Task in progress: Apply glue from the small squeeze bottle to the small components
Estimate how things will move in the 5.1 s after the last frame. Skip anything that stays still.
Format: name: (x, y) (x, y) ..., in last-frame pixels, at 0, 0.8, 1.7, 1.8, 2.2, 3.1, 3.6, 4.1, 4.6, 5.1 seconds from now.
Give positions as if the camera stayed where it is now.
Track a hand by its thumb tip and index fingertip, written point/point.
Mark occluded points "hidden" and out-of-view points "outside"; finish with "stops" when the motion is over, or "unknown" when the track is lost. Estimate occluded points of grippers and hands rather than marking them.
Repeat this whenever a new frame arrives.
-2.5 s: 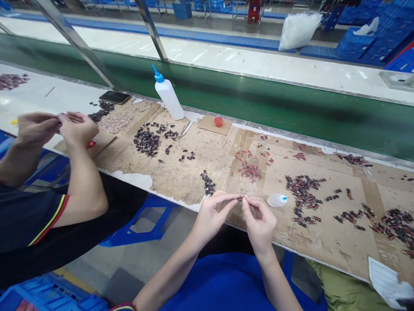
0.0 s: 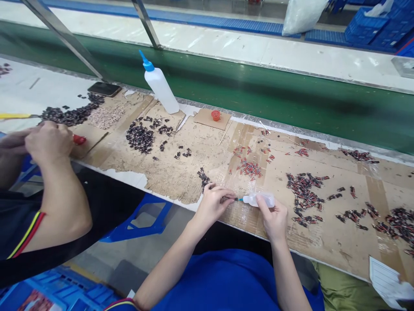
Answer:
small squeeze bottle with blue tip: (258, 200) (259, 200) (278, 197) (278, 197) (278, 197) (278, 197) (278, 197) (278, 197) (278, 197) (286, 191)
small black component: (235, 199) (235, 199) (235, 200) (235, 200) (237, 195) (240, 201) (241, 202) (265, 211) hidden hidden
left hand: (232, 199)/(235, 199) (232, 200)/(235, 199) (230, 173)/(232, 176) (239, 183)/(242, 186) (237, 199)/(240, 192) (239, 202)/(240, 203) (240, 206)/(240, 205) (246, 210)/(245, 200) (220, 195)/(229, 195) (233, 193)/(232, 190)
right hand: (257, 197)/(254, 200) (258, 197)/(255, 200) (268, 210)/(293, 211) (252, 210)/(261, 205) (249, 198)/(246, 194) (242, 203)/(241, 202) (244, 206)/(241, 204) (269, 216)/(268, 209) (274, 202)/(287, 191) (281, 201)/(283, 193)

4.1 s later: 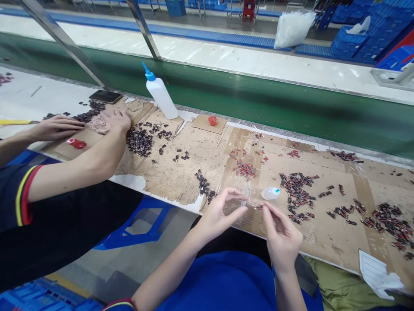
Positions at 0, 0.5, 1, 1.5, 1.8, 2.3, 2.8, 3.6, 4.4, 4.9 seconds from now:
small squeeze bottle with blue tip: (270, 194) (270, 194) (277, 187) (263, 192) (254, 192) (253, 192) (252, 193) (267, 197) stops
left hand: (241, 206)/(240, 197) (216, 195)/(226, 195) (229, 193)/(228, 190) (225, 193)/(230, 188) (225, 193)/(230, 188) (227, 192)/(230, 191) (226, 192)/(230, 192) (231, 172)/(234, 172) (234, 197)/(237, 194) (229, 192)/(233, 193)
right hand: (263, 211)/(262, 205) (268, 200)/(280, 189) (273, 197)/(276, 190) (263, 190)/(264, 196) (253, 189)/(252, 193) (251, 189)/(249, 191) (250, 189)/(249, 191) (258, 200)/(279, 203) (243, 203)/(239, 202) (240, 196)/(237, 196)

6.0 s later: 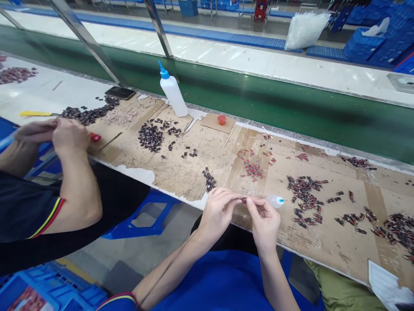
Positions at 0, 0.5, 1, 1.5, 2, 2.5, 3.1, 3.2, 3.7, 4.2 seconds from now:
small squeeze bottle with blue tip: (275, 201) (275, 201) (275, 201) (275, 201) (275, 201) (275, 201) (277, 204) (280, 203) (266, 194) (261, 196)
small black component: (245, 200) (245, 201) (246, 199) (246, 203) (262, 213) (296, 219) hidden hidden hidden hidden
left hand: (239, 198)/(245, 201) (240, 200)/(246, 202) (242, 202)/(247, 201) (241, 204)/(244, 204) (259, 214)/(258, 201) (262, 227)/(266, 208) (220, 189)/(224, 192) (226, 190)/(230, 193) (234, 194)/(236, 190) (234, 193)/(236, 191)
right hand: (247, 200)/(246, 203) (247, 201)/(247, 205) (247, 201)/(247, 202) (247, 206)/(246, 203) (267, 220)/(268, 213) (299, 223)/(303, 218) (268, 206)/(276, 205) (269, 207)/(277, 205) (268, 195)/(268, 194) (260, 195)/(258, 198)

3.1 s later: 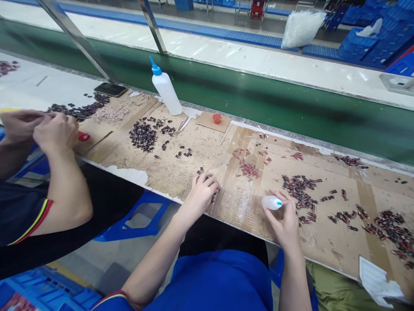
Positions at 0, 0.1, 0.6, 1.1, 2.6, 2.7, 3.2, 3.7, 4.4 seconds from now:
small squeeze bottle with blue tip: (272, 203) (275, 202) (262, 193) (256, 196) (269, 194) (263, 195) (264, 200) stops
left hand: (216, 188)/(220, 192) (222, 190)/(226, 193) (229, 194)/(232, 190) (230, 193)/(231, 191) (231, 192)/(234, 189) (234, 187)/(235, 187) (234, 176)/(240, 176) (228, 177)/(231, 181) (230, 193)/(233, 189)
right hand: (264, 206)/(271, 204) (264, 206)/(272, 205) (263, 195)/(263, 193) (255, 195)/(254, 198) (261, 198)/(275, 198) (255, 198)/(272, 196) (252, 216)/(268, 217) (233, 200)/(234, 195) (242, 205)/(240, 204)

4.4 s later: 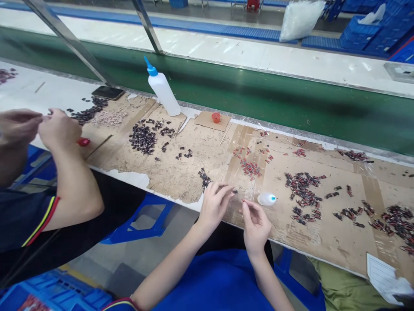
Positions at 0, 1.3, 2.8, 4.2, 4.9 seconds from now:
small black component: (235, 192) (239, 205) hidden hidden hidden
left hand: (232, 193)/(235, 189) (233, 207)/(240, 207) (224, 182)/(226, 182) (232, 194)/(236, 191) (232, 194)/(236, 192)
right hand: (244, 205)/(242, 204) (241, 209)/(239, 211) (260, 202)/(266, 195) (261, 193)/(258, 196) (259, 192)/(256, 197)

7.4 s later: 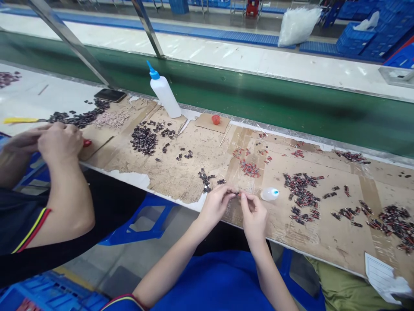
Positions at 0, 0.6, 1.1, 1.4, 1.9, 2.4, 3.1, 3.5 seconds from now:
small squeeze bottle with blue tip: (270, 194) (270, 194) (270, 194) (270, 194) (270, 194) (270, 194) (279, 191) (259, 190)
small black component: (237, 194) (236, 196) (241, 199) (242, 201) (248, 203) hidden hidden hidden
left hand: (231, 193)/(235, 194) (234, 198)/(237, 197) (237, 202)/(240, 202) (238, 203)/(241, 204) (246, 205)/(247, 202) (221, 180)/(225, 181) (229, 191)/(232, 189) (228, 190)/(232, 185)
right hand: (242, 195)/(239, 196) (239, 197)/(237, 198) (243, 202)/(242, 199) (245, 204)/(242, 203) (251, 205)/(249, 202) (271, 200)/(283, 190) (277, 190)/(278, 191) (258, 186)/(259, 191)

